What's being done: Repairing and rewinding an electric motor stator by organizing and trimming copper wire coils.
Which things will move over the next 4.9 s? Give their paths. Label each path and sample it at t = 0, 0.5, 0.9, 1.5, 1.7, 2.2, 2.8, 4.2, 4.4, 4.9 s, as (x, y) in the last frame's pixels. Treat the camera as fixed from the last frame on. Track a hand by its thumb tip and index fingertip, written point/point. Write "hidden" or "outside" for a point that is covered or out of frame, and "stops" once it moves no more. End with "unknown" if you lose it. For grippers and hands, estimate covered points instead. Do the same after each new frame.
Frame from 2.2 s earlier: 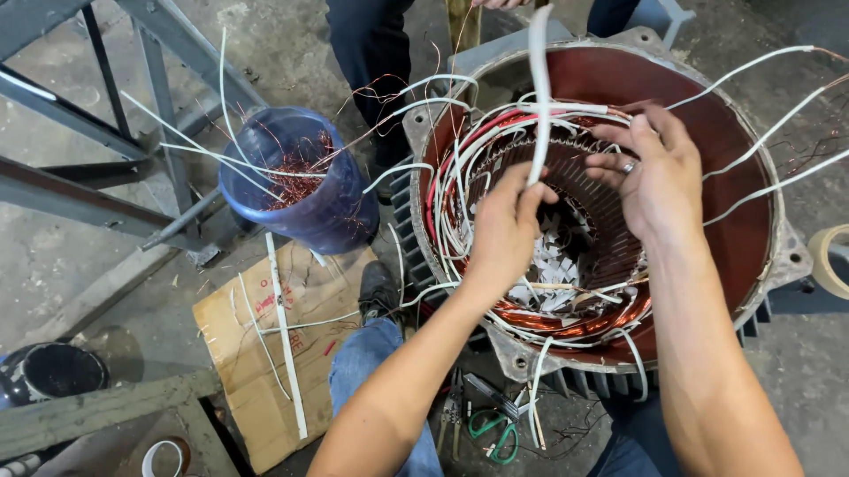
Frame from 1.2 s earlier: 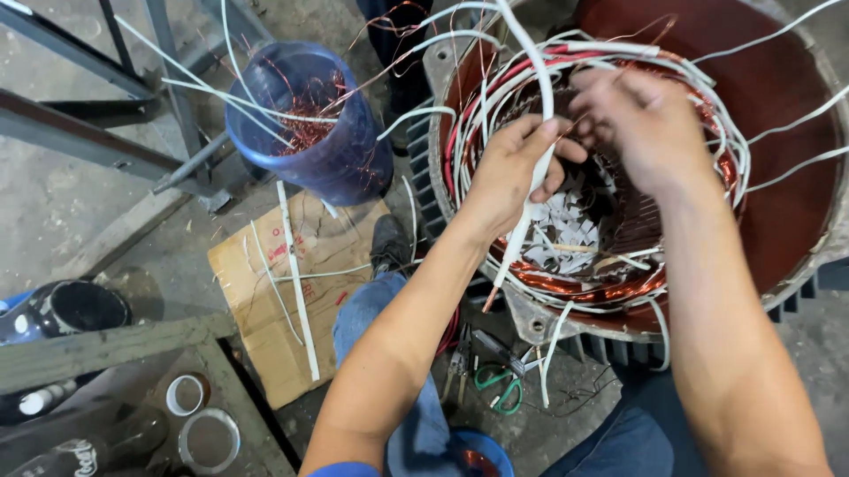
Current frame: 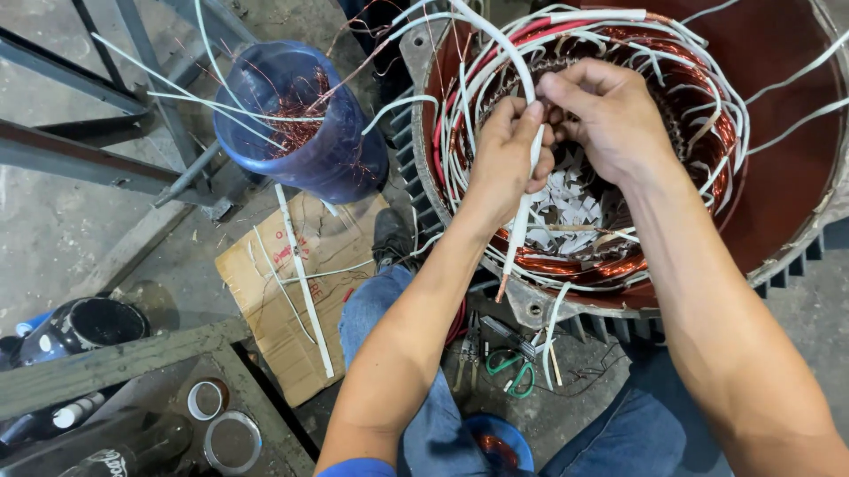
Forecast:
thick white sleeved cable: (535, 119) (531, 138) (516, 141) (540, 132) (568, 107) (564, 97) (559, 68) (555, 50) (557, 50) (569, 58)
thin white sleeved coil lead: hidden hidden hidden outside outside outside (584, 8) (577, 16) (578, 14) (591, 31)
left hand: (538, 107)/(543, 115) (534, 135)/(542, 141) (527, 142)/(538, 149) (555, 131)/(551, 161) (586, 119)/(586, 132) (574, 131)/(582, 125) (564, 86)/(574, 91) (557, 64)/(581, 65) (556, 63)/(578, 65) (569, 68)/(588, 84)
right hand: (550, 83)/(549, 90) (547, 87)/(541, 106) (554, 69)/(527, 106) outside outside (609, 22)/(588, 24) (581, 43)/(567, 38) (581, 9)/(572, 20) (576, 16)/(571, 23) (597, 18)/(582, 30)

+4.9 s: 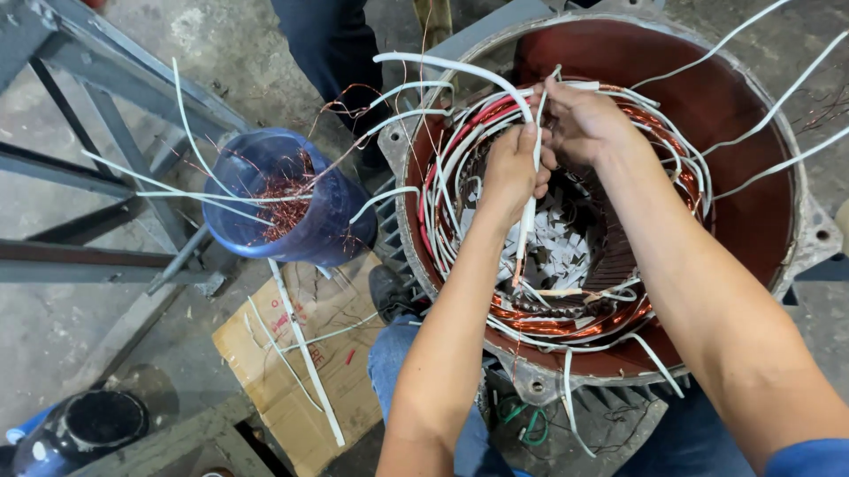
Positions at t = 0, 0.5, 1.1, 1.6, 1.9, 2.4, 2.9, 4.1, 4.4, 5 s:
thick white sleeved cable: (528, 117) (526, 114) (539, 112) (526, 90) (531, 55) (543, 71) (521, 59) (525, 91) (526, 81) (526, 85)
thin white sleeved coil lead: (545, 90) (540, 119) (559, 103) (559, 98) (559, 95) (560, 91) hidden (541, 105) stops
left hand: (530, 126)/(549, 137) (529, 124)/(543, 132) (541, 126)/(556, 142) (545, 130)/(556, 147) (550, 128)/(559, 148) (554, 137)/(544, 142) (521, 148)/(527, 136) (526, 147)/(537, 155) (527, 142)/(537, 155) (525, 139)/(541, 148)
right hand: (550, 77)/(538, 88) (543, 114)/(537, 122) (557, 117)/(547, 115) (520, 96)/(531, 96) (529, 59)/(533, 70) (470, 179)/(455, 179) (499, 111)/(486, 76) (546, 90)/(537, 95) (534, 104)/(533, 113) (554, 206)/(533, 211)

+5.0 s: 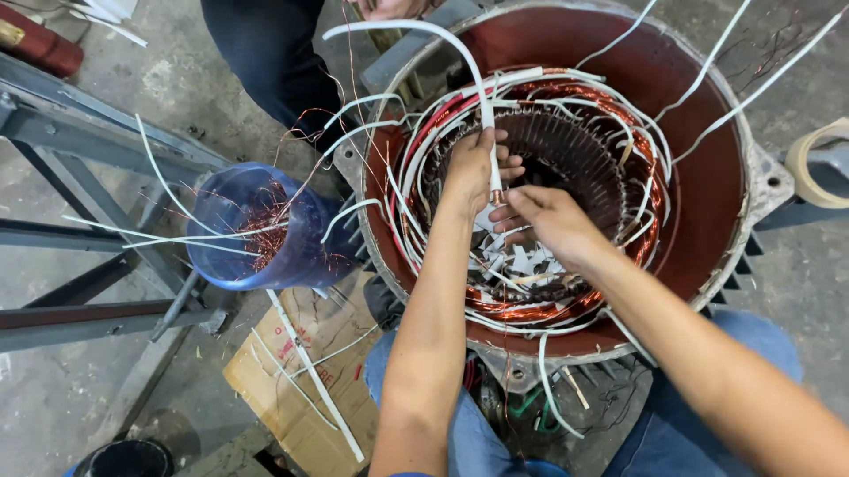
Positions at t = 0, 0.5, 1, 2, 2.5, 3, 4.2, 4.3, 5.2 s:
thick white sleeved cable: (476, 74) (473, 68) (486, 63) (504, 62) (503, 68) (503, 77) (506, 71) (506, 70) (507, 59)
left hand: (485, 128)/(503, 133) (477, 126)/(502, 133) (486, 111)/(505, 119) (513, 94)/(525, 105) (513, 77)/(522, 101) (509, 184)/(507, 172) (507, 187)/(507, 182) (509, 183)/(506, 180) (497, 173)/(505, 172)
right hand: (518, 191)/(501, 198) (497, 197)/(495, 216) (500, 205)/(501, 228) (523, 186)/(516, 206) (524, 192)/(516, 213) (524, 213)/(519, 209) (514, 172)/(514, 175) (513, 170)/(513, 172) (501, 154)/(492, 161)

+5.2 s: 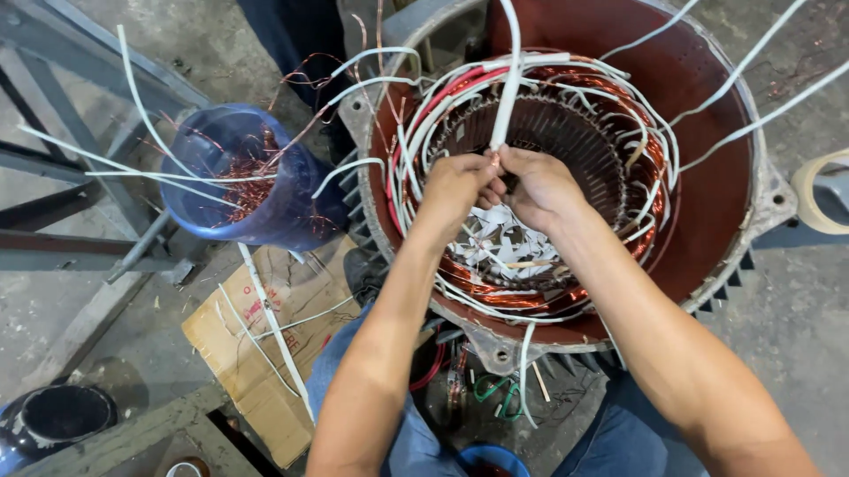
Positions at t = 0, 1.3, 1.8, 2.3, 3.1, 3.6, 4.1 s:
thick white sleeved cable: (516, 50) (485, 32) (472, 26) (448, 43) (475, 76) (490, 81) (470, 73)
left hand: (492, 165)/(499, 166) (463, 156)/(462, 157) (445, 158)/(438, 169) (448, 157)/(449, 163) (453, 159)/(463, 168) (454, 159)/(455, 153) (467, 168)/(452, 151)
right hand: (498, 146)/(488, 153) (516, 154)/(499, 108) outside/(585, 11) (565, 24)/(555, 39) (614, 168)/(614, 157) (643, 157)/(632, 146) (700, 104)/(684, 93)

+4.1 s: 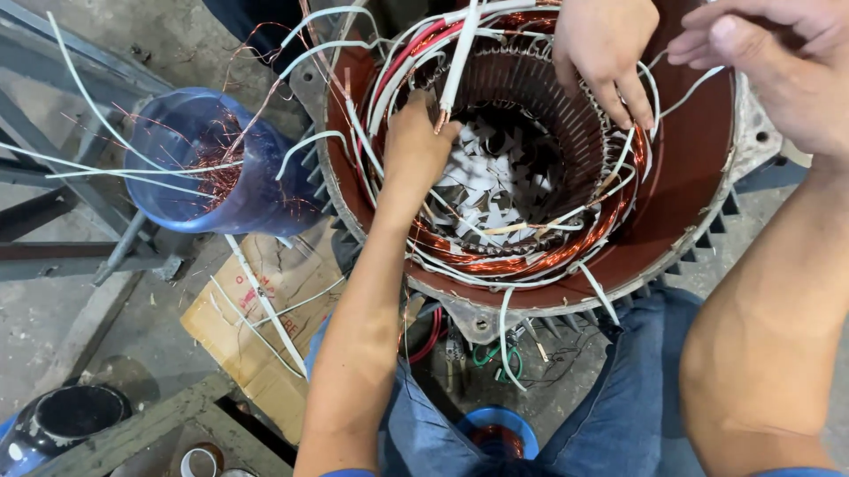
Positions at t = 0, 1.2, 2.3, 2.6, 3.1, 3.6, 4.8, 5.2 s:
coil lead with bare copper strands: (349, 99) hidden (370, 102) (356, 98) (328, 104) (383, 98) (386, 80) (387, 82)
left hand: (454, 127)/(436, 109) (398, 97)/(404, 72) (370, 119)/(366, 112) (358, 112)/(357, 87) (321, 109)/(338, 102) (354, 118)/(365, 112) (387, 135)/(388, 119) (388, 128)/(388, 109)
right hand: (714, 30)/(695, 18) (705, 30)/(681, 19) (564, 116)/(541, 105) (499, 142)/(499, 119) (418, 102)/(406, 95) (376, 75)/(374, 72) (393, 72)/(388, 62) (393, 72)/(385, 64)

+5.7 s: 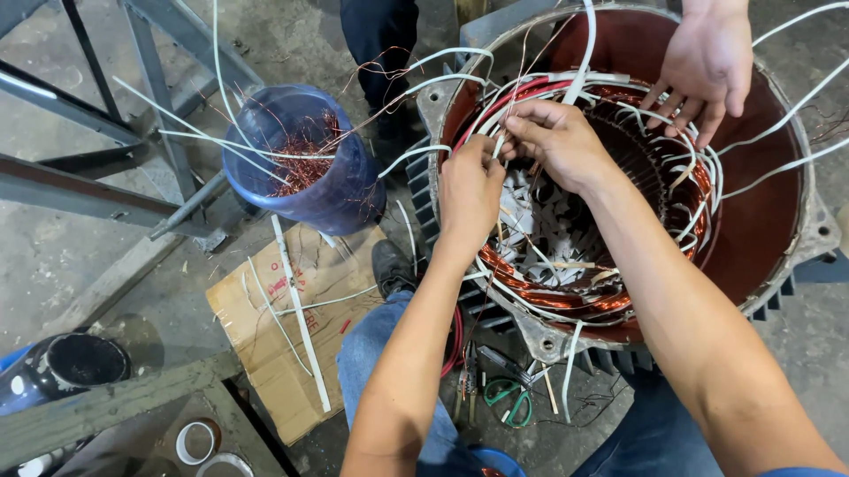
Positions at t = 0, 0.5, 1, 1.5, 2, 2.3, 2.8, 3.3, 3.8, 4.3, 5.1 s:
coil lead with bare copper strands: (503, 130) (493, 126) (511, 125) (519, 126) (550, 124) (566, 119) (682, 111) (572, 64) (566, 59) (645, 92) (762, 245)
black and yellow pliers: hidden hidden hidden hidden hidden hidden hidden hidden outside outside (744, 323)
left hand: (495, 162)/(496, 151) (487, 140)/(502, 138) (510, 144)/(517, 142) (514, 149)/(522, 145) (529, 158)/(535, 150) (527, 150)/(539, 156) (651, 133)/(667, 120) (557, 83)/(576, 89) (541, 83)/(563, 95) (623, 103)/(637, 114) (719, 241)/(758, 239)
right hand: (510, 117)/(503, 113) (491, 119)/(489, 114) (518, 80)/(508, 79) (559, 13)/(550, 11) outside outside (752, 70)/(721, 82) (582, 277)/(578, 197) outside outside (663, 374)/(689, 324)

